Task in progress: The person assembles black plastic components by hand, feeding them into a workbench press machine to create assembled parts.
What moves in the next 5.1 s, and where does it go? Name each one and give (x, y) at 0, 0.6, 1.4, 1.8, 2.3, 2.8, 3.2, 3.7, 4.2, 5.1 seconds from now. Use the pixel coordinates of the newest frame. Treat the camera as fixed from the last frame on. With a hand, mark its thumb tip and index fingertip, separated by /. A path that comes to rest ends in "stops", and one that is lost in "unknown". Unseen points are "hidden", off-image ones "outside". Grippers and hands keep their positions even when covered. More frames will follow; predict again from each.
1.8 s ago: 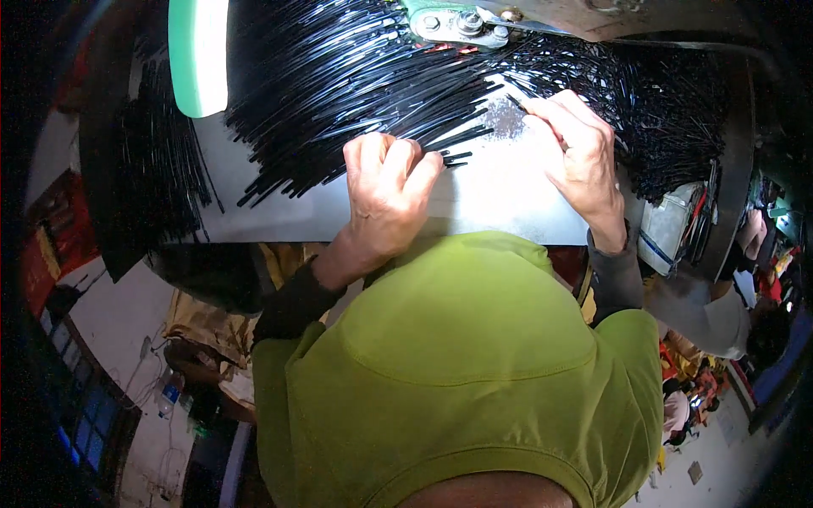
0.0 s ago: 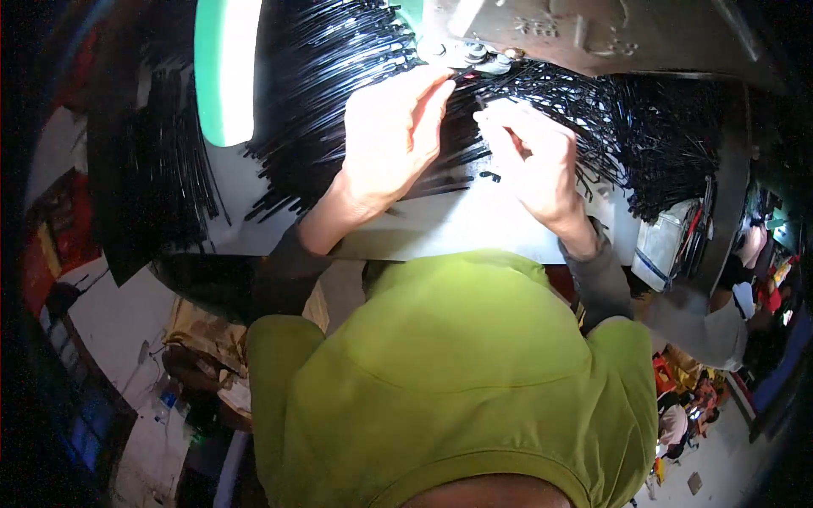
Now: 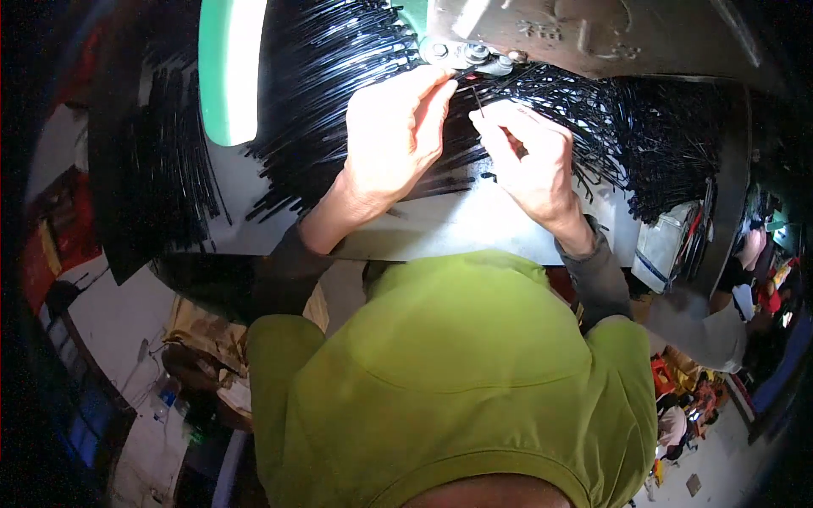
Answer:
short black rib with wire link: (480, 109) (472, 82) (487, 66) (491, 65) (410, 201) (432, 240) (503, 134) (501, 108) (504, 106) (506, 97)
left hand: (448, 91)/(451, 75) (450, 82)/(451, 69) (468, 68)/(459, 69) (452, 103)/(464, 76) (357, 60)/(353, 36) (351, 55)/(345, 47) (392, 89)/(423, 50) (416, 103)/(437, 66) (412, 103)/(442, 60) (421, 94)/(452, 49)
right hand: (489, 125)/(488, 114) (475, 105)/(472, 98) (484, 85)/(480, 82) (492, 82)/(482, 81) (411, 168)/(405, 174) (466, 232)/(461, 227) (477, 143)/(480, 138) (473, 117)/(473, 106) (478, 108)/(475, 102) (482, 96)/(478, 91)

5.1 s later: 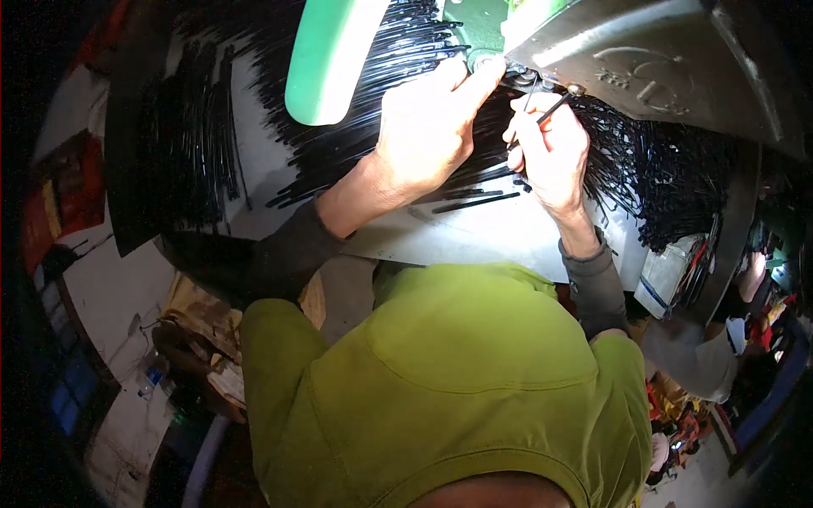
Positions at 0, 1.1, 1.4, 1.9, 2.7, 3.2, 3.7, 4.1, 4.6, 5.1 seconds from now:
short black rib with wire link: (542, 118) (488, 107) (485, 90) (491, 62) (504, 142) (476, 175) (469, 159) stops
long black channel rib: hidden (451, 109) (448, 86) (469, 60) (482, 126) (473, 154) (470, 147) (467, 155) stops
thin black rod with hinged tip: (526, 187) (526, 187) (526, 187) (526, 187) (526, 187) (555, 144) (559, 190) (553, 185) (546, 175) (550, 173)
left hand: (463, 104)/(501, 66) (422, 130)/(428, 147) (411, 88)/(435, 94) (450, 51)/(476, 55) (424, 97)/(448, 92) (491, 100)/(498, 106) (516, 103)/(513, 109) (510, 106)/(511, 78) (514, 97)/(511, 75) (525, 96)/(519, 88)
right hand: (520, 115)/(517, 109) (494, 129)/(479, 97) (594, 101)/(563, 97) (599, 100)/(566, 91) (536, 190)/(539, 178) (550, 123)/(543, 101) (535, 102)/(532, 98) (532, 98)/(527, 94) (538, 95)/(526, 91) (546, 92)/(530, 95)

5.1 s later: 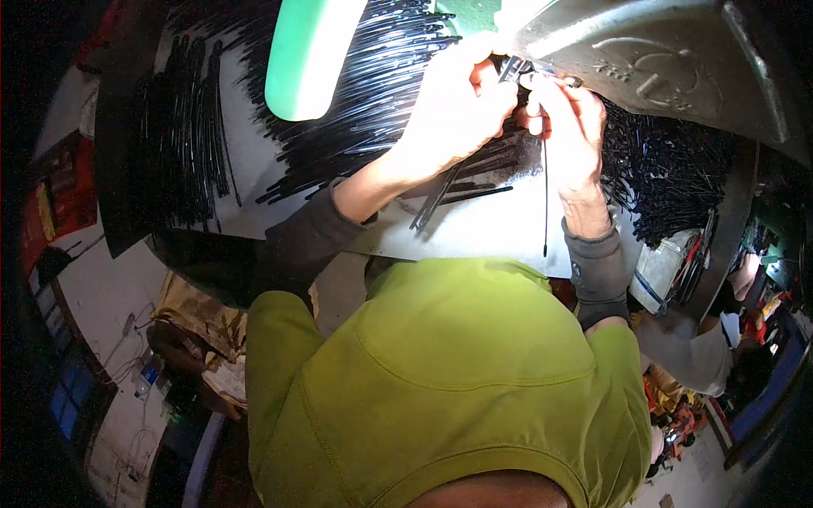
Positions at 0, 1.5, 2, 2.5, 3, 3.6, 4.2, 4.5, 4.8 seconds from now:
short black rib with wire link: (462, 152) (459, 152) (476, 160) (482, 159) (482, 153) (452, 171) hidden hidden hidden
long black channel rib: (460, 147) (454, 147) (472, 150) (476, 150) (476, 145) (447, 163) hidden hidden hidden
thin black rod with hinged tip: (545, 168) (530, 173) (508, 174) (505, 179) (510, 175) (475, 184) hidden hidden hidden
left hand: (519, 89)/(513, 81) (512, 93)/(511, 75) (514, 95)/(504, 81) (522, 97)/(512, 83) (520, 75)/(511, 74) (493, 61)/(490, 65) (435, 198)/(438, 186) (451, 193)/(459, 183) (449, 190)/(455, 181)
right hand: (541, 84)/(524, 88) (526, 116)/(511, 137) (503, 145)/(489, 169) (502, 143)/(491, 169) (513, 125)/(497, 155) (483, 160)/(467, 176) (571, 165)/(572, 158) (573, 165)/(575, 157) (580, 160)/(577, 149)

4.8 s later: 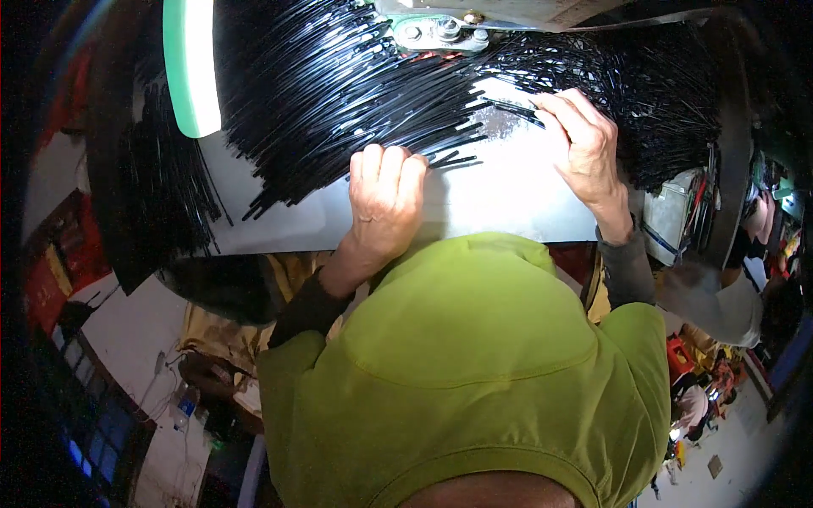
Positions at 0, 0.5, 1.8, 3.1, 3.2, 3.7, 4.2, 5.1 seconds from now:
short black rib with wire link: hidden hidden (462, 83) (465, 46) (469, 46) (442, 140) (544, 176) (505, 131)
left hand: (420, 172)/(422, 162) (425, 192)/(433, 172) (402, 70)/(420, 41) (415, 75)/(427, 31) (413, 82)/(433, 40) (335, 64)/(333, 44) (329, 59)/(322, 54) (396, 82)/(408, 50)
right hand: (549, 114)/(543, 103) (550, 110)/(540, 96) (466, 98)/(459, 78) (472, 59)/(461, 53) (474, 61)/(461, 59) (438, 122)/(422, 119) (529, 169)/(534, 162) (498, 140)/(497, 138)

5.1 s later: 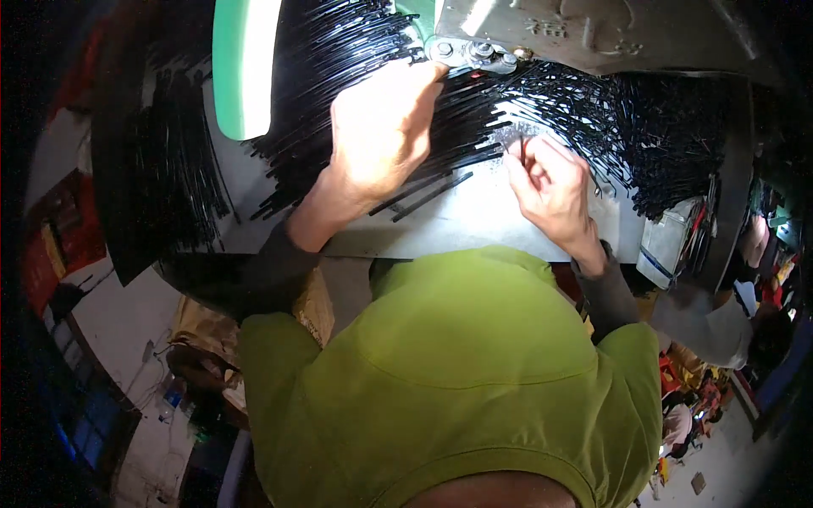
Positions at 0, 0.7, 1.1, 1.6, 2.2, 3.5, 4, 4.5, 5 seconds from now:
short black rib with wire link: (523, 152) (504, 103) (508, 98) (505, 92) (507, 90) (446, 102) (442, 57) (445, 44) (449, 45)
long black channel rib: hidden hidden hidden hidden hidden (420, 95) (413, 55) (425, 43) (428, 45)
left hand: (426, 95)/(443, 65) (424, 84)/(442, 57) (435, 79)/(458, 50) (435, 75)/(457, 50) (432, 83)/(459, 50) (393, 122)/(405, 145) (392, 71)/(416, 62) (403, 39)/(433, 38) (404, 40)/(437, 41)
right hand: (515, 161)/(515, 159) (482, 95)/(477, 87) (489, 85)/(482, 82) (483, 83)/(480, 79) (487, 83)/(480, 76) (492, 89)/(457, 81) (577, 69)/(546, 60) (572, 65)/(539, 46) (577, 72)/(543, 57)

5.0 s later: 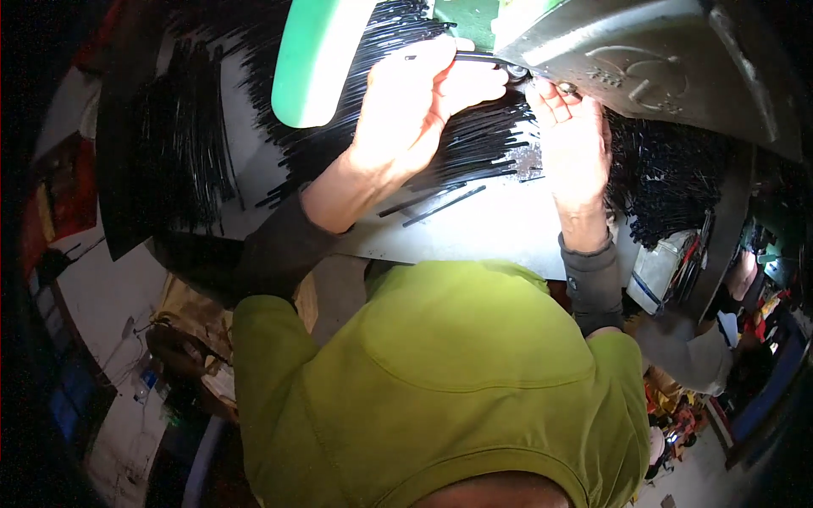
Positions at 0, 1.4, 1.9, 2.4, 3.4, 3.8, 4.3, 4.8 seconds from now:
short black rib with wire link: (480, 58) (490, 61) (544, 137) (544, 231) (577, 232) (593, 260) (578, 234) (580, 236)
long black channel rib: (462, 56) (473, 57) (515, 132) (557, 185) (572, 187) (590, 215) (572, 186) (573, 186)
black-handled pliers: hidden hidden hidden (694, 251) (656, 258) (582, 250) (574, 225) (570, 223)
left hand: (440, 48)/(471, 54) (439, 65)/(465, 53) (447, 126)/(462, 114) (537, 194)/(529, 214) (546, 196)/(556, 217) (563, 221)/(562, 247) (543, 194)/(549, 222) (544, 202)/(546, 227)
right hand: (597, 102)/(566, 83) (598, 105)/(570, 93) (599, 157)/(568, 149) (687, 262)/(704, 261) (644, 272)/(648, 245) (571, 259)/(578, 231) (581, 250)/(586, 222) (587, 248)/(591, 208)

